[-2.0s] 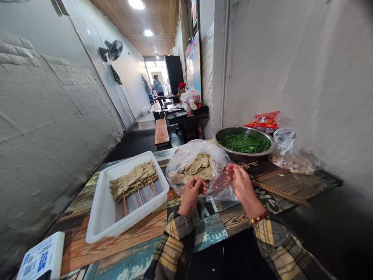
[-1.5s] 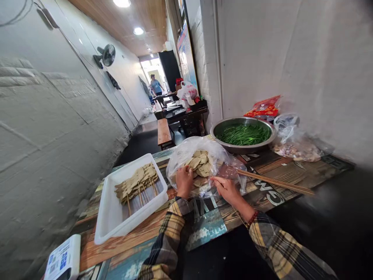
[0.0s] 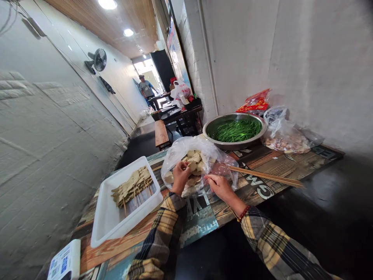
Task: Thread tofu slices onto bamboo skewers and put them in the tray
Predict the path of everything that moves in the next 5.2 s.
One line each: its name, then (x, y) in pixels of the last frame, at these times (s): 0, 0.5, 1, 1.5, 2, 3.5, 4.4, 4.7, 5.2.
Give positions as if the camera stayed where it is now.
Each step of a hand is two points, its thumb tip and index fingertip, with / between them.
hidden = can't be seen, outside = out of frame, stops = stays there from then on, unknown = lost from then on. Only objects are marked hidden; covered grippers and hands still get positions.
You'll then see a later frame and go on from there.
bamboo skewer: (221, 191) (223, 194) (219, 219) (220, 222) (219, 218) stops
oval tofu slice: (190, 166) (181, 176) (186, 180) (187, 181) (188, 180) (189, 179) (187, 181) stops
left hand: (189, 168)/(187, 169) (183, 175)/(181, 173) (191, 179)/(191, 178) (192, 180)/(192, 177) (192, 180)/(192, 177) (192, 180)/(192, 177) (192, 180)/(192, 180) stops
right hand: (209, 179)/(203, 179) (209, 179)/(205, 179) (205, 197)/(200, 192) (205, 198)/(200, 191) (204, 197)/(200, 190) (203, 197)/(200, 190) (203, 197)/(200, 192) stops

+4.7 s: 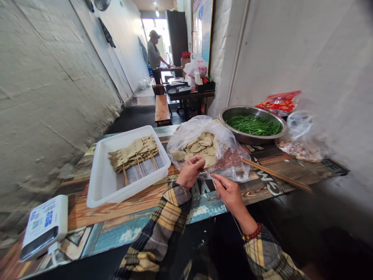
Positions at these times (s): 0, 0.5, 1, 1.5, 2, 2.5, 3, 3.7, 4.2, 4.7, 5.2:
bamboo skewer: (227, 202) (226, 202) (227, 202) (226, 201) (225, 201) (225, 201) (226, 201) (225, 201) (224, 200) (222, 196) (221, 200)
right hand: (215, 180)/(210, 176) (215, 180)/(211, 176) (215, 179)/(211, 175) (215, 179)/(210, 175) (215, 179)/(210, 175) (215, 179)/(210, 175) (215, 179)/(210, 175) (215, 177)/(211, 178) (213, 175)/(210, 179) (212, 171)/(209, 174) (210, 176)/(206, 176)

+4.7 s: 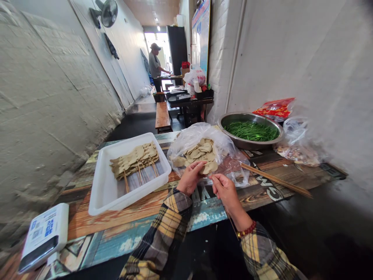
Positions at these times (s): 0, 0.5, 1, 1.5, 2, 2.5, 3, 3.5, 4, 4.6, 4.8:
oval tofu slice: (207, 167) (205, 169) (210, 170) (214, 173) (217, 172) (209, 176) stops
left hand: (205, 164)/(207, 164) (205, 164)/(202, 170) (211, 168)/(209, 174) (199, 160)/(201, 161) (195, 171)/(196, 172) (196, 162)/(193, 164) (195, 161)/(193, 159) (196, 161)/(194, 160) (196, 161)/(194, 159) (199, 165)/(199, 163) (202, 166)/(200, 164)
right hand: (212, 176)/(209, 180) (210, 182)/(206, 182) (213, 182)/(210, 184) (216, 179)/(213, 184) (220, 179)/(215, 180) (213, 183)/(210, 188) (210, 186)/(206, 190) stops

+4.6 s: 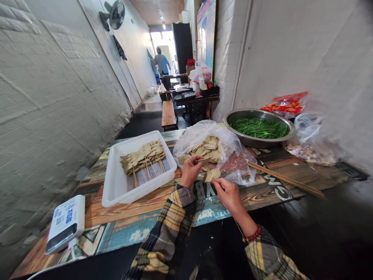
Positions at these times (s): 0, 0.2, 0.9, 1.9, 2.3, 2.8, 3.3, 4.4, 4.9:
oval tofu slice: (200, 159) (202, 161) (200, 161) (203, 162) (204, 162) (210, 164) stops

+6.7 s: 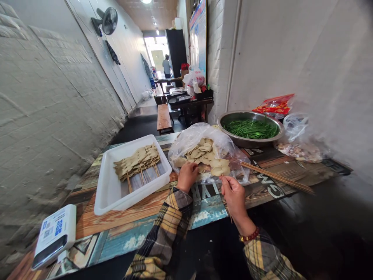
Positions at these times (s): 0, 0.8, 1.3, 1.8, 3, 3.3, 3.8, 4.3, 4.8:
bamboo skewer: (226, 196) (226, 198) (225, 196) (225, 197) (222, 204) stops
oval tofu slice: (220, 171) (218, 172) (216, 171) (216, 172) (206, 181) stops
oval tofu slice: (220, 163) (217, 165) (215, 164) (214, 164) (203, 174) (203, 174) (205, 172) (204, 173) (203, 174)
left hand: (198, 168)/(200, 168) (185, 162)/(186, 157) (194, 156)/(191, 154) unknown
right hand: (222, 177)/(218, 180) (220, 178)/(216, 181) (219, 177)/(215, 180) (218, 178)/(214, 183) (210, 186)/(207, 190) (210, 186)/(207, 190) (211, 184)/(208, 189) (210, 186)/(207, 189) (210, 188)/(207, 189)

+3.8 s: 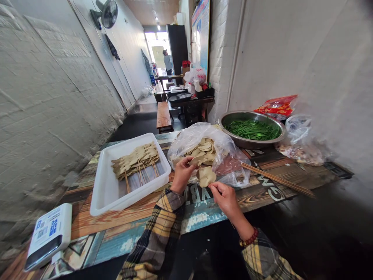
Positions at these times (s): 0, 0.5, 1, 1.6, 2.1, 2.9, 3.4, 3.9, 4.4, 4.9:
oval tofu slice: (194, 161) (193, 161) (193, 163) (193, 164) (194, 164) (196, 164) (200, 166) (196, 166) (198, 165) (200, 165)
left hand: (199, 164)/(196, 159) (193, 160)/(193, 160) (193, 160)/(192, 162) (192, 160)/(192, 162) (194, 161)/(193, 164) (197, 162)/(196, 166) stops

